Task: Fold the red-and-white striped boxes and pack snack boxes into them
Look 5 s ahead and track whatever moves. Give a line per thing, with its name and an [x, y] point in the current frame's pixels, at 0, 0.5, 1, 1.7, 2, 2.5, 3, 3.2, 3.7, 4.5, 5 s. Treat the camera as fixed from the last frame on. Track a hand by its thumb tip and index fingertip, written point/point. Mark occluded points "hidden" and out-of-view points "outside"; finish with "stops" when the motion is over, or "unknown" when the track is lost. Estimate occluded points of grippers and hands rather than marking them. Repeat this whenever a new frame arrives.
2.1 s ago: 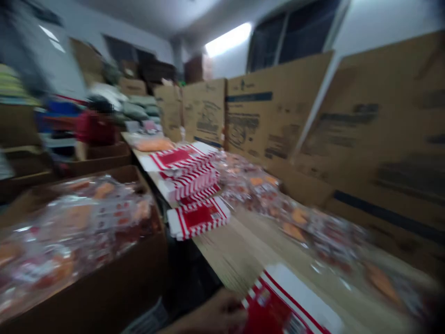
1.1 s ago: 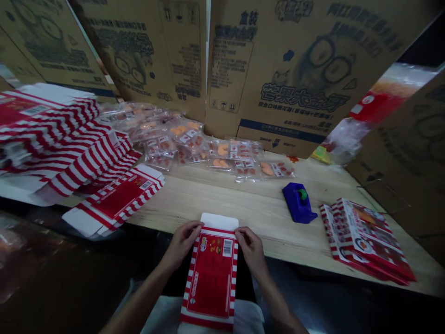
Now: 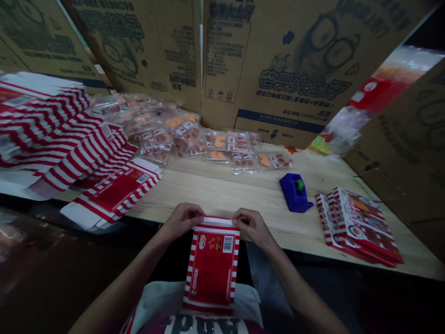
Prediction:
red-and-white striped box: [213, 264] [210, 266] [213, 248] [191, 240] [191, 249] [196, 251] [189, 201] [187, 204] [185, 203] [186, 215] [188, 217]
clear snack packet: [233, 141] [233, 141] [233, 141] [233, 141] [233, 141] [233, 141] [233, 141] [235, 138] [243, 182] [248, 212] [236, 208]
left hand: [206, 220]/[205, 222] [202, 227]/[200, 226] [206, 225]/[203, 218] [210, 200]/[205, 198] [220, 213]/[218, 212] [221, 222]/[222, 221] [160, 196]/[155, 195] [168, 212]/[163, 201] [193, 223]/[196, 191] [194, 231]/[196, 199] [198, 235]/[201, 201]
right hand: [231, 221]/[233, 224] [240, 231]/[238, 220] [307, 196]/[306, 202] [310, 213]/[309, 218] [242, 223]/[245, 227] [224, 235]/[221, 227] [228, 169]/[228, 168] [229, 154]/[226, 144] [238, 193]/[231, 192] [243, 185]/[239, 182] [221, 203]/[213, 198]

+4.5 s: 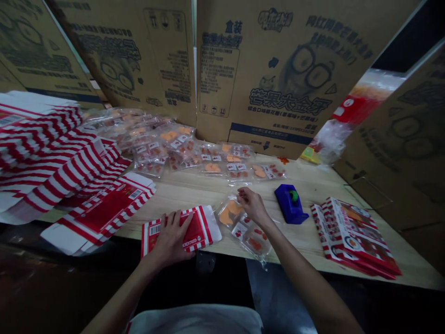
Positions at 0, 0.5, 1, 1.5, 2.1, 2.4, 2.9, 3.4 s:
red-and-white striped box: [181, 232] [183, 234] [187, 232] [192, 235] [204, 271] [208, 284] [204, 290] [201, 298]
clear snack packet: [245, 227] [233, 223] [235, 222] hidden hidden hidden hidden hidden
left hand: [189, 250]/[192, 214] [194, 253]/[197, 216] [198, 254]/[201, 217] [202, 256]/[204, 217] [198, 247]/[188, 220] [197, 256]/[197, 232] [196, 246]/[187, 252] [194, 248]/[195, 253]
right hand: [239, 198]/[235, 195] [218, 218]/[209, 213] [223, 215]/[218, 212] [222, 227]/[221, 215] [227, 241]/[236, 230] [231, 251]/[232, 236] [225, 248]/[230, 244] [222, 251]/[222, 253]

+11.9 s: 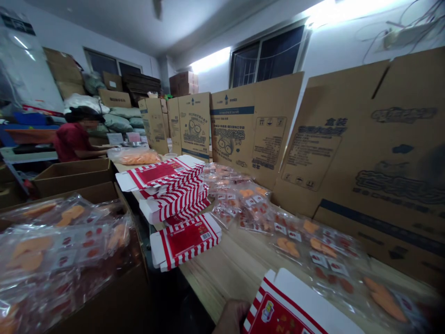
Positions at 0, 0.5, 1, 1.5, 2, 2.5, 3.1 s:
red-and-white striped box: [292, 311] outside outside outside outside outside outside

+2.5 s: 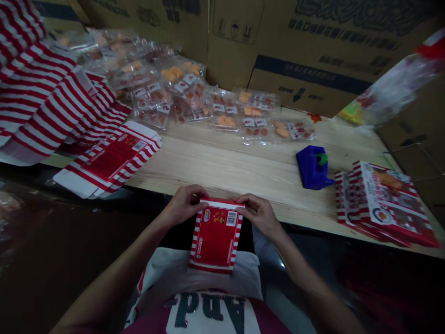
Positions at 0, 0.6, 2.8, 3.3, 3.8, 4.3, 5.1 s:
red-and-white striped box: [216, 235] [218, 234] [203, 206] [201, 228] [207, 234] [192, 191] [187, 184]
clear snack packet: [243, 126] [243, 126] [243, 126] [243, 126] [243, 126] [243, 123] [287, 179]
left hand: [208, 203]/[209, 201] [210, 202]/[212, 203] [219, 175]/[212, 176] [232, 194]/[231, 193] [230, 189]/[228, 188] [171, 187]/[165, 173] [193, 205]/[197, 172]

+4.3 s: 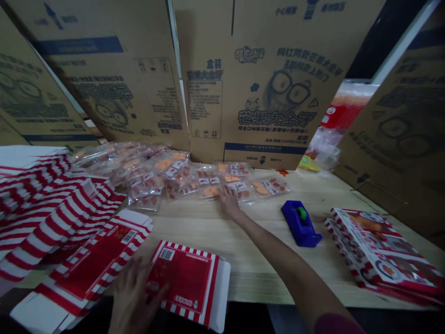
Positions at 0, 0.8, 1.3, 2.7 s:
red-and-white striped box: [186, 283] [180, 275] [188, 276] [191, 276]
clear snack packet: [226, 192] [277, 249] [250, 272] [253, 271]
left hand: [161, 284]/[155, 264] [188, 306]/[190, 254] [205, 304]/[201, 251] [206, 311]/[206, 254]
right hand: [223, 202]/[216, 192] [250, 204]/[249, 210] [222, 238]/[221, 230] [262, 248]/[260, 237]

